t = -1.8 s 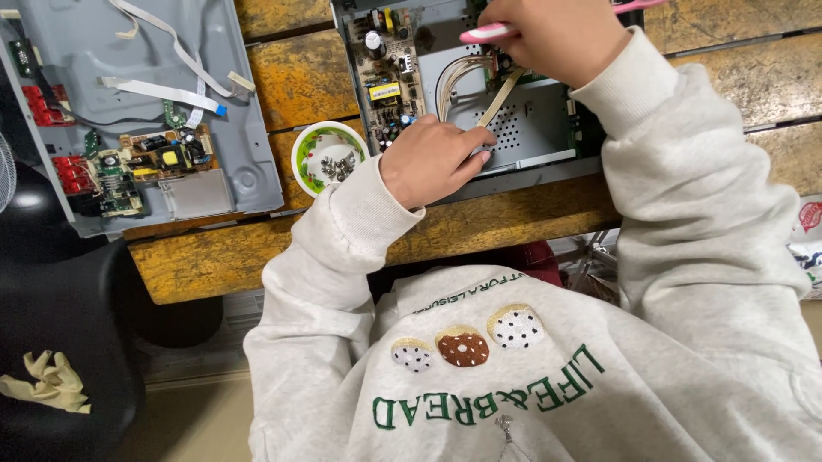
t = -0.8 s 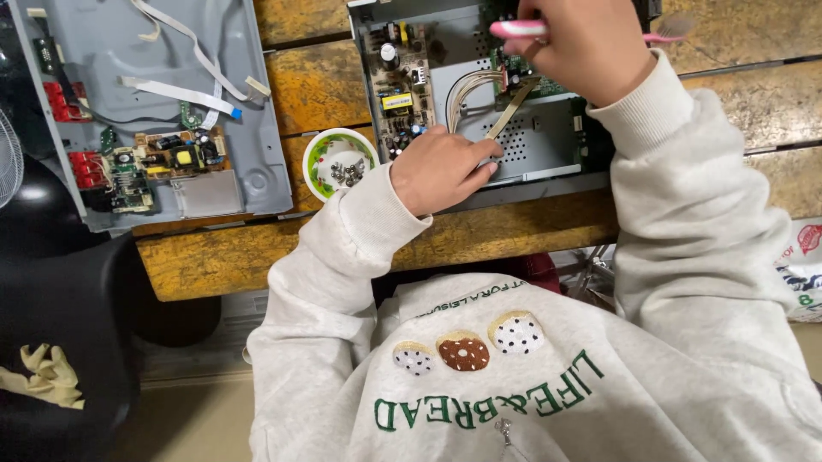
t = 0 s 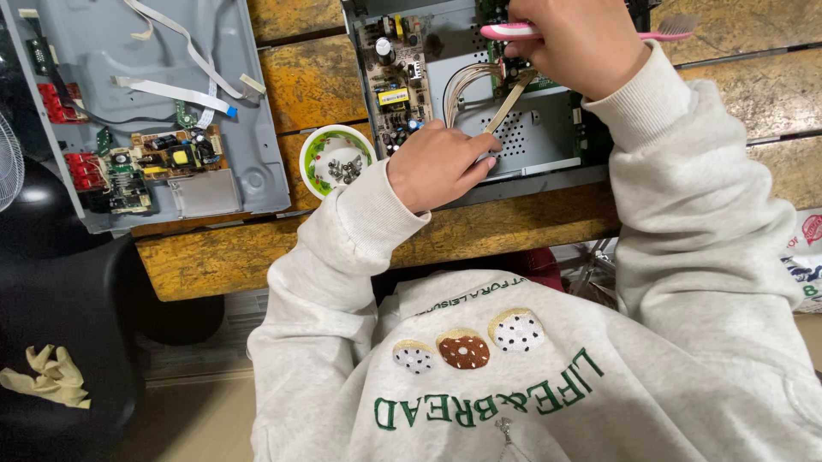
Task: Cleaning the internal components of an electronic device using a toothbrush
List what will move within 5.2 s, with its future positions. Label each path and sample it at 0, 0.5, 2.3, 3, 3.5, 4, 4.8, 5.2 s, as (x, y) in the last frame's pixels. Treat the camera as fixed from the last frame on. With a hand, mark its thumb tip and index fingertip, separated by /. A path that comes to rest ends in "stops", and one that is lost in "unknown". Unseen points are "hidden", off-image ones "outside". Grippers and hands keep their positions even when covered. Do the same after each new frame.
pink toothbrush: (587, 33) (600, 39) hidden (688, 20) (711, 52) (721, 59) (701, 49) (680, 44)
right hand: (517, 44)/(539, 35) (535, 48)/(537, 51) (616, 37)/(663, 35) (630, 39)/(648, 36) (641, 44)/(639, 40) (675, 48)/(647, 38) (632, 33)/(653, 42) (616, 33)/(650, 13)

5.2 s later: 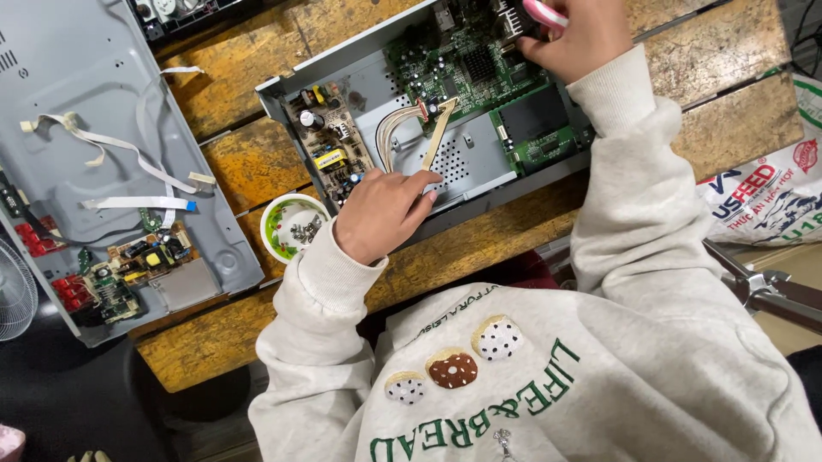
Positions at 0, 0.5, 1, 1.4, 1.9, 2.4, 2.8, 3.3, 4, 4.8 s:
pink toothbrush: (581, 37) (589, 28) (603, 50) (610, 60) (613, 73) (600, 83) (598, 86) (608, 85) (606, 82) (599, 82)
right hand: (521, 42)/(545, 17) (524, 37)/(540, 15) (534, 43)/(543, 41) (559, 53)/(537, 35) (565, 67)/(536, 40) (551, 81)/(535, 44) (545, 87)/(531, 44) (545, 79)/(533, 41) (538, 74)/(532, 38) (547, 73)/(529, 40)

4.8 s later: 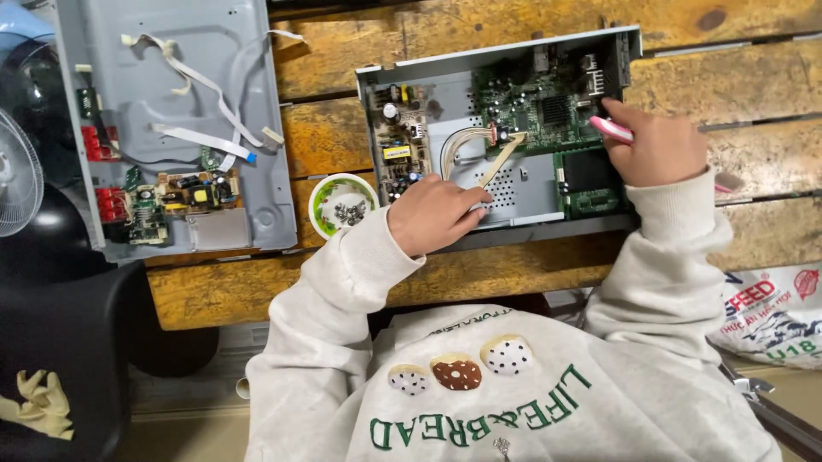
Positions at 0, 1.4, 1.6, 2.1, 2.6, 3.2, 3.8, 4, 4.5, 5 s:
pink toothbrush: (663, 155) (665, 161) (664, 162) (665, 162) (657, 158) (655, 159) (653, 157) (641, 150) stops
right hand: (618, 134)/(609, 102) (619, 140)/(611, 104) (622, 142)/(611, 105) (625, 145)/(611, 104) (608, 130)/(612, 105) (586, 131)/(602, 108) (586, 129)/(600, 110) (579, 127)/(607, 102) (581, 132)/(601, 98) (590, 133)/(600, 105)

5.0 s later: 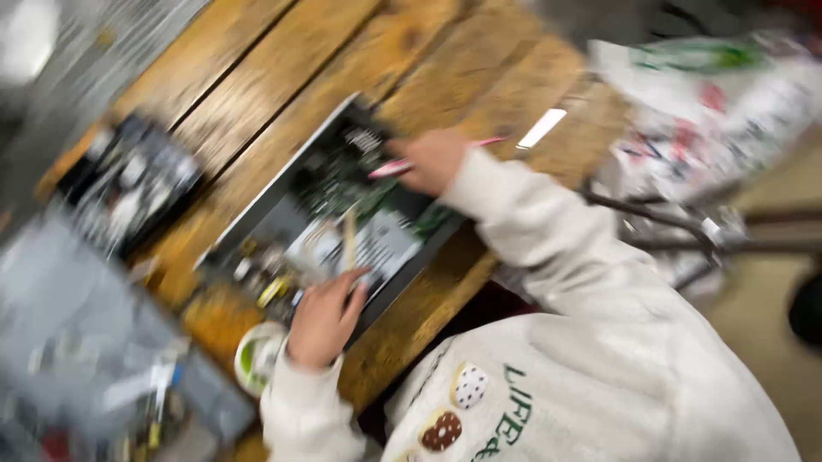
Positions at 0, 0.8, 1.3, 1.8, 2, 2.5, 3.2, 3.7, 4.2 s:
pink toothbrush: (438, 154) (447, 152) (444, 154) (446, 155) (440, 159) (435, 159) (441, 161) (442, 180) (287, 194)
left hand: (366, 288)/(370, 270) (360, 282)/(363, 271) (360, 285)/(358, 274) (358, 293)/(359, 282) (358, 291)/(359, 280) (359, 291)/(360, 279) (353, 292)/(358, 278) stops
right hand: (397, 170)/(388, 147) (403, 160)/(392, 140) (405, 158)/(387, 138) (418, 153)/(387, 151) (417, 158)/(383, 154) (415, 162)/(380, 150) (411, 161)/(381, 150) (384, 175)/(366, 165) (258, 239)/(269, 227)

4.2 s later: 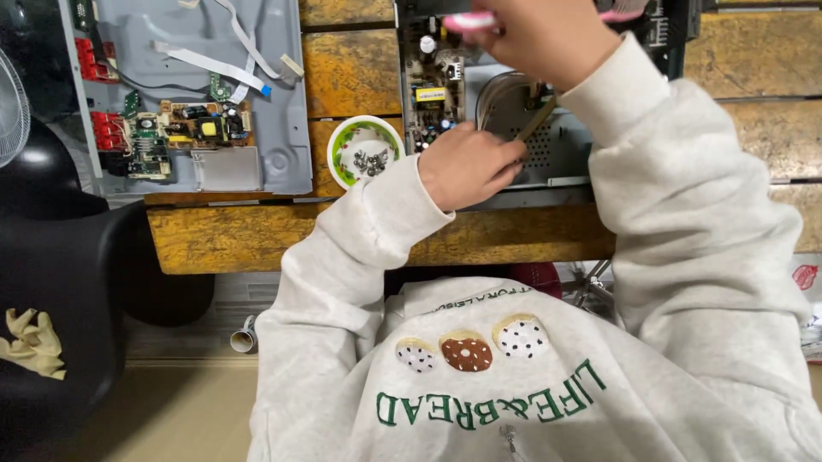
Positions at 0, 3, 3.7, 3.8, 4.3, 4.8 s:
pink toothbrush: (547, 18) (537, 61) (531, 67) stops
left hand: (518, 166)/(511, 159) (418, 70)/(428, 71) (446, 131)/(450, 122) (449, 132)/(450, 122) (438, 120)/(436, 121) (438, 121)/(432, 118)
right hand: (469, 36)/(492, 34) (460, 128)/(468, 59) (454, 133)/(481, 65) (457, 135)/(481, 67) (455, 135)/(482, 74) (477, 119)/(471, 74)

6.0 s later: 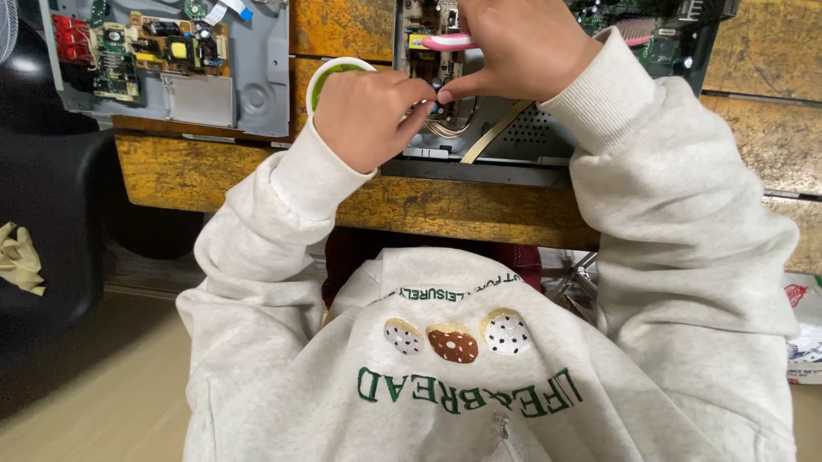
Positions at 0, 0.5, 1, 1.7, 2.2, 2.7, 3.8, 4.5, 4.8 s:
pink toothbrush: (537, 40) (540, 49) (535, 53) (528, 47) (528, 47) (527, 48) stops
left hand: (428, 101)/(425, 102) (412, 109)/(406, 120) (410, 107)/(407, 122) (407, 117)/(422, 110) (409, 113)/(405, 114) (406, 111)/(411, 110) (410, 126)/(420, 95) (409, 106)/(418, 88) (407, 117)/(419, 86)
right hand: (451, 97)/(473, 18) (444, 129)/(476, 32) (443, 116)/(481, 52) (454, 113)/(470, 55) (445, 115)/(476, 55) (445, 114)/(477, 60) stops

